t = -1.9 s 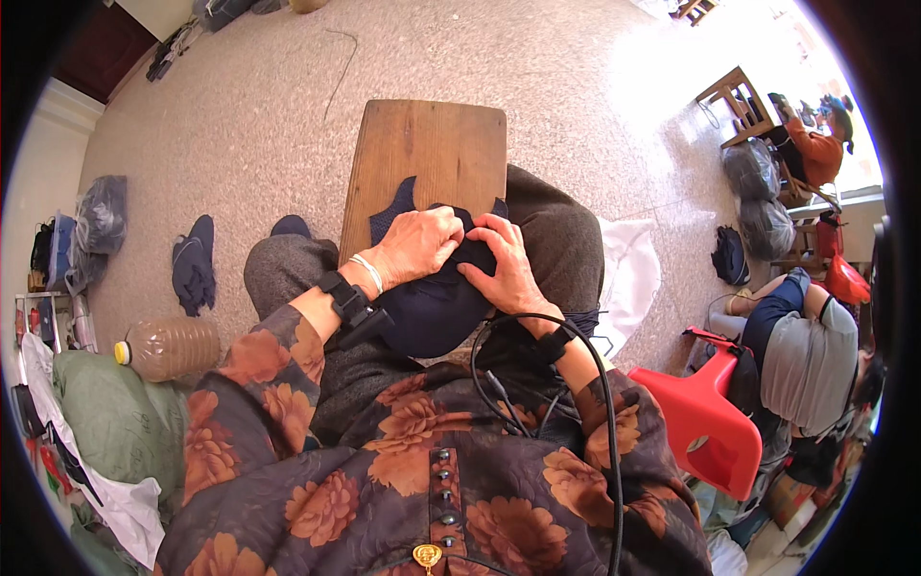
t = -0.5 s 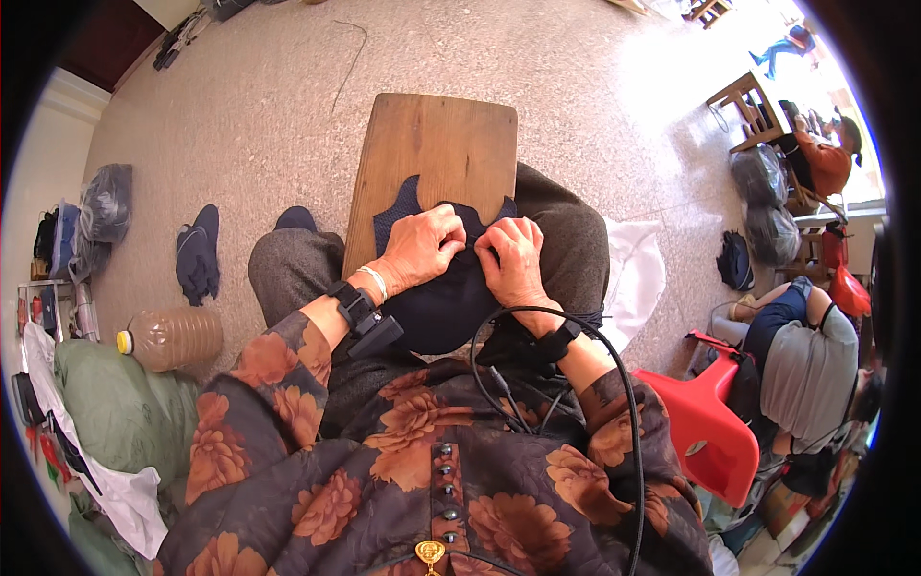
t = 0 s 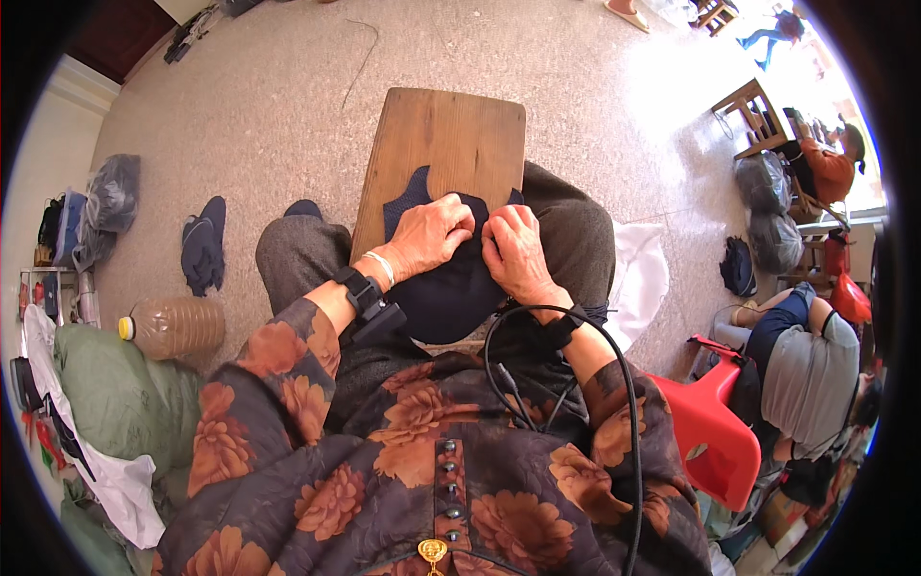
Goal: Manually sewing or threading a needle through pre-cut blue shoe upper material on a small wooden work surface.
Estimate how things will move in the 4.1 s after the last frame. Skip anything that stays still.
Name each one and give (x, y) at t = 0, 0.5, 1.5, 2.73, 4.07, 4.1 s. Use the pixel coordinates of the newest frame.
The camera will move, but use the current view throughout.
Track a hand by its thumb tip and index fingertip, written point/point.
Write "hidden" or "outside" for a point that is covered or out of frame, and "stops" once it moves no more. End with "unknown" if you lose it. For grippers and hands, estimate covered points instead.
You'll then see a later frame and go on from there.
left hand: (467, 235)/(462, 230) (450, 229)/(461, 220) (441, 239)/(438, 234) (435, 229)/(435, 223) (429, 231)/(427, 226) (428, 232)/(426, 227)
right hand: (487, 241)/(488, 233) (492, 243)/(493, 236) (483, 265)/(493, 236) (492, 255)/(492, 245) (482, 246)/(485, 241) (481, 244)/(484, 239)

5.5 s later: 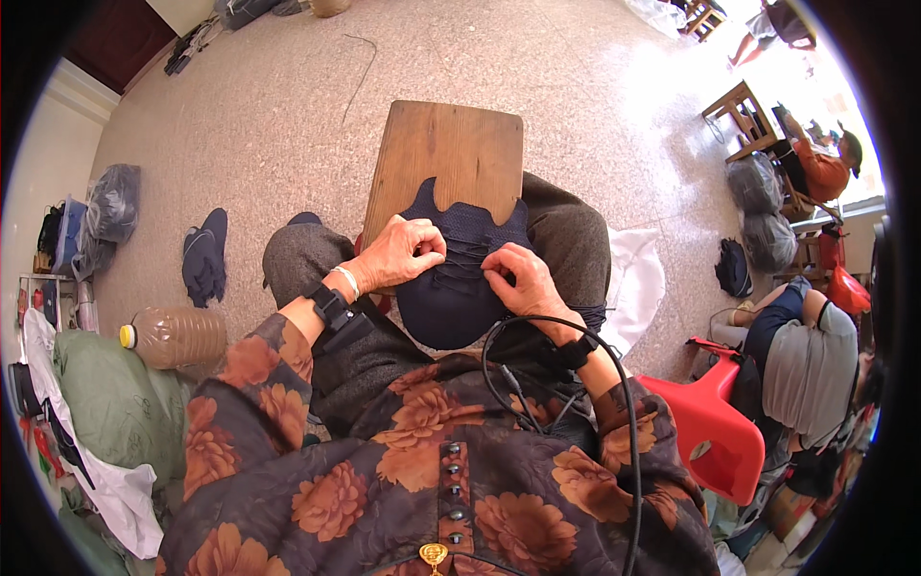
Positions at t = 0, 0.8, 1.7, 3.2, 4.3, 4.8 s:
left hand: (440, 260)/(435, 257) (443, 281)/(432, 262) (435, 273)/(432, 268) (459, 276)/(455, 268) (437, 267)/(421, 265) (454, 248)/(448, 241)
right hand: (492, 272)/(491, 265) (476, 277)/(480, 275) (483, 275)/(482, 265) (484, 294)/(488, 278) (481, 257)/(481, 250) (505, 260)/(501, 251)

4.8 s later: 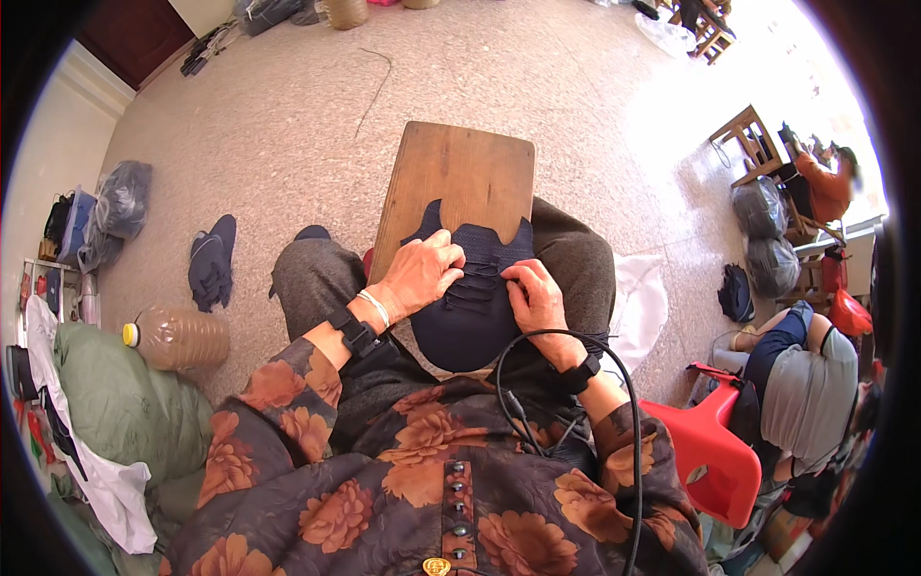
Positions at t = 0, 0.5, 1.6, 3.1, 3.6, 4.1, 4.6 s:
left hand: (462, 271)/(456, 264) (465, 276)/(457, 270) (457, 274)/(453, 269) (461, 262)/(455, 257) (474, 268)/(470, 261) (482, 267)/(477, 262) (483, 264)/(480, 260)
right hand: (511, 284)/(508, 276) (505, 280)/(505, 270) (502, 286)/(503, 280) (498, 278)/(502, 264) (489, 282)/(501, 265) (497, 275)/(501, 265) (498, 274)/(501, 265)

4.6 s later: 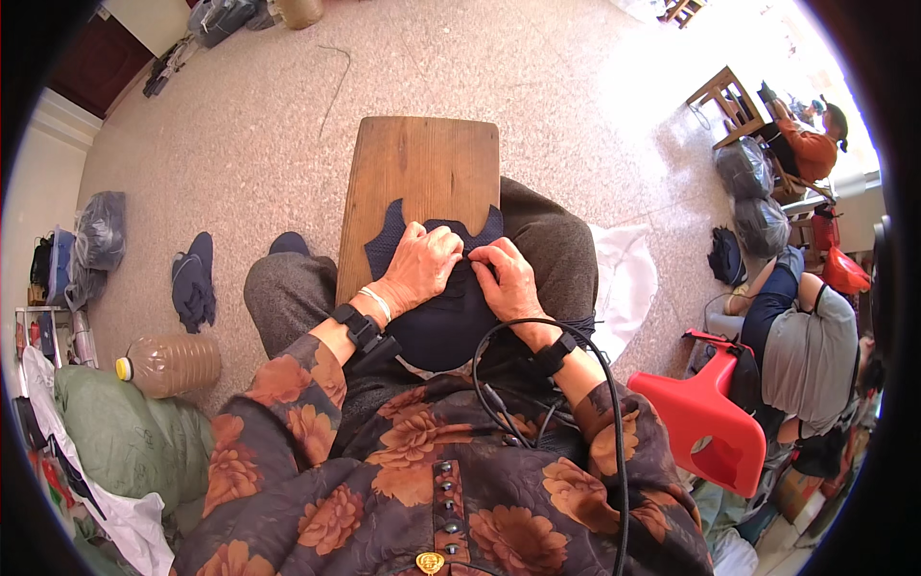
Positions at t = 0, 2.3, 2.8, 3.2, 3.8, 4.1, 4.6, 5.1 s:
left hand: (457, 257)/(453, 253) (431, 257)/(412, 259) (415, 280)/(403, 278) (453, 257)/(447, 253) (447, 256)/(443, 252) stops
right hand: (473, 266)/(475, 255) (474, 262)/(475, 258) (509, 276)/(503, 271) (487, 265)/(488, 259) (476, 271)/(474, 260) (477, 268)/(476, 259) (480, 268)/(486, 262) (484, 272)/(484, 264)

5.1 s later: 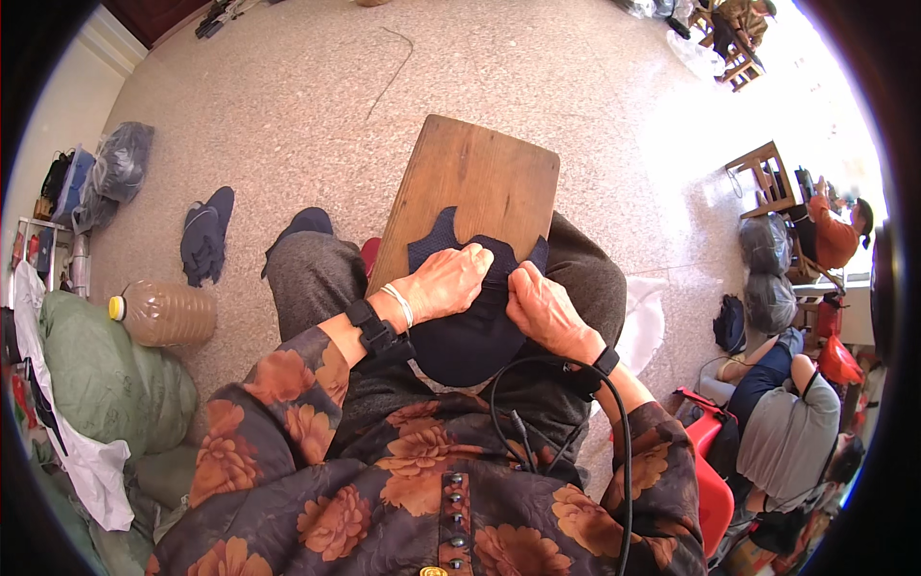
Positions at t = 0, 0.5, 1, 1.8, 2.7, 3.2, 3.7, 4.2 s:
left hand: (478, 275)/(477, 265) (476, 270)/(478, 262) (474, 272)/(470, 263) (475, 273)/(471, 264) (458, 275)/(456, 271) (456, 280)/(463, 276) (459, 274)/(456, 267) (463, 282)/(454, 270)
right hand: (514, 296)/(517, 289) (522, 283)/(523, 273) (517, 276)/(513, 266) (519, 290)/(518, 280) (503, 278)/(487, 267) (505, 275)/(492, 261) (502, 279)/(490, 263) (516, 307)/(515, 300)

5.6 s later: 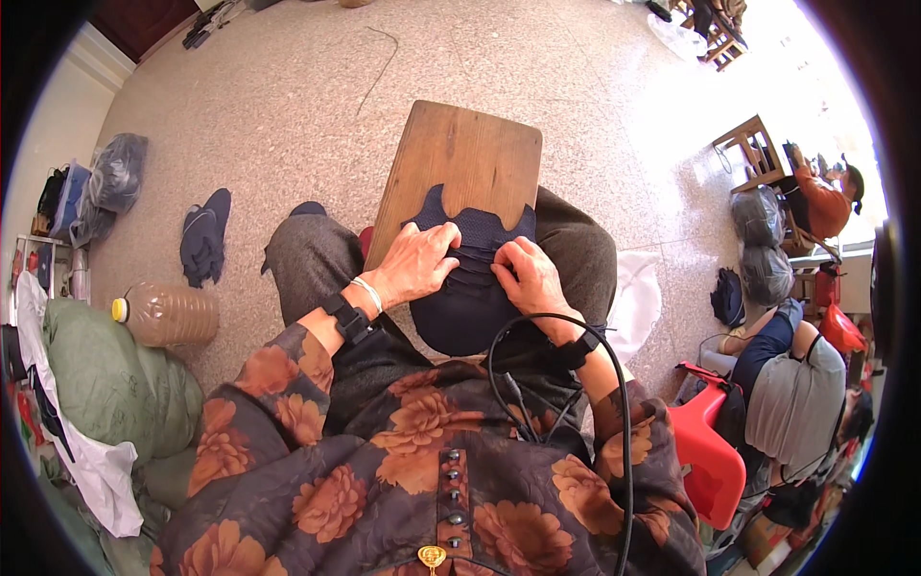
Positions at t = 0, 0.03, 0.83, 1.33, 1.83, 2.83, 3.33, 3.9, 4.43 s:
navy laced shoe upper: (466, 278) (467, 278) (487, 267) (437, 259) (450, 239) (474, 224) (452, 237) (454, 248) (454, 248)
left hand: (455, 261)/(452, 244) (454, 260)/(452, 244) (436, 320)/(414, 307) (420, 291)/(425, 284) (425, 265)/(435, 257) (444, 205)/(446, 192) (450, 207)/(445, 206) (464, 213)/(460, 211) (467, 210)/(463, 208)
right hand: (500, 267)/(502, 259) (500, 268)/(502, 259) (539, 264)/(546, 229) (514, 231)/(508, 196) (513, 220)/(492, 209) (536, 213)/(515, 206) (501, 225)/(495, 222) (489, 222)/(493, 214) (492, 230)/(492, 225)

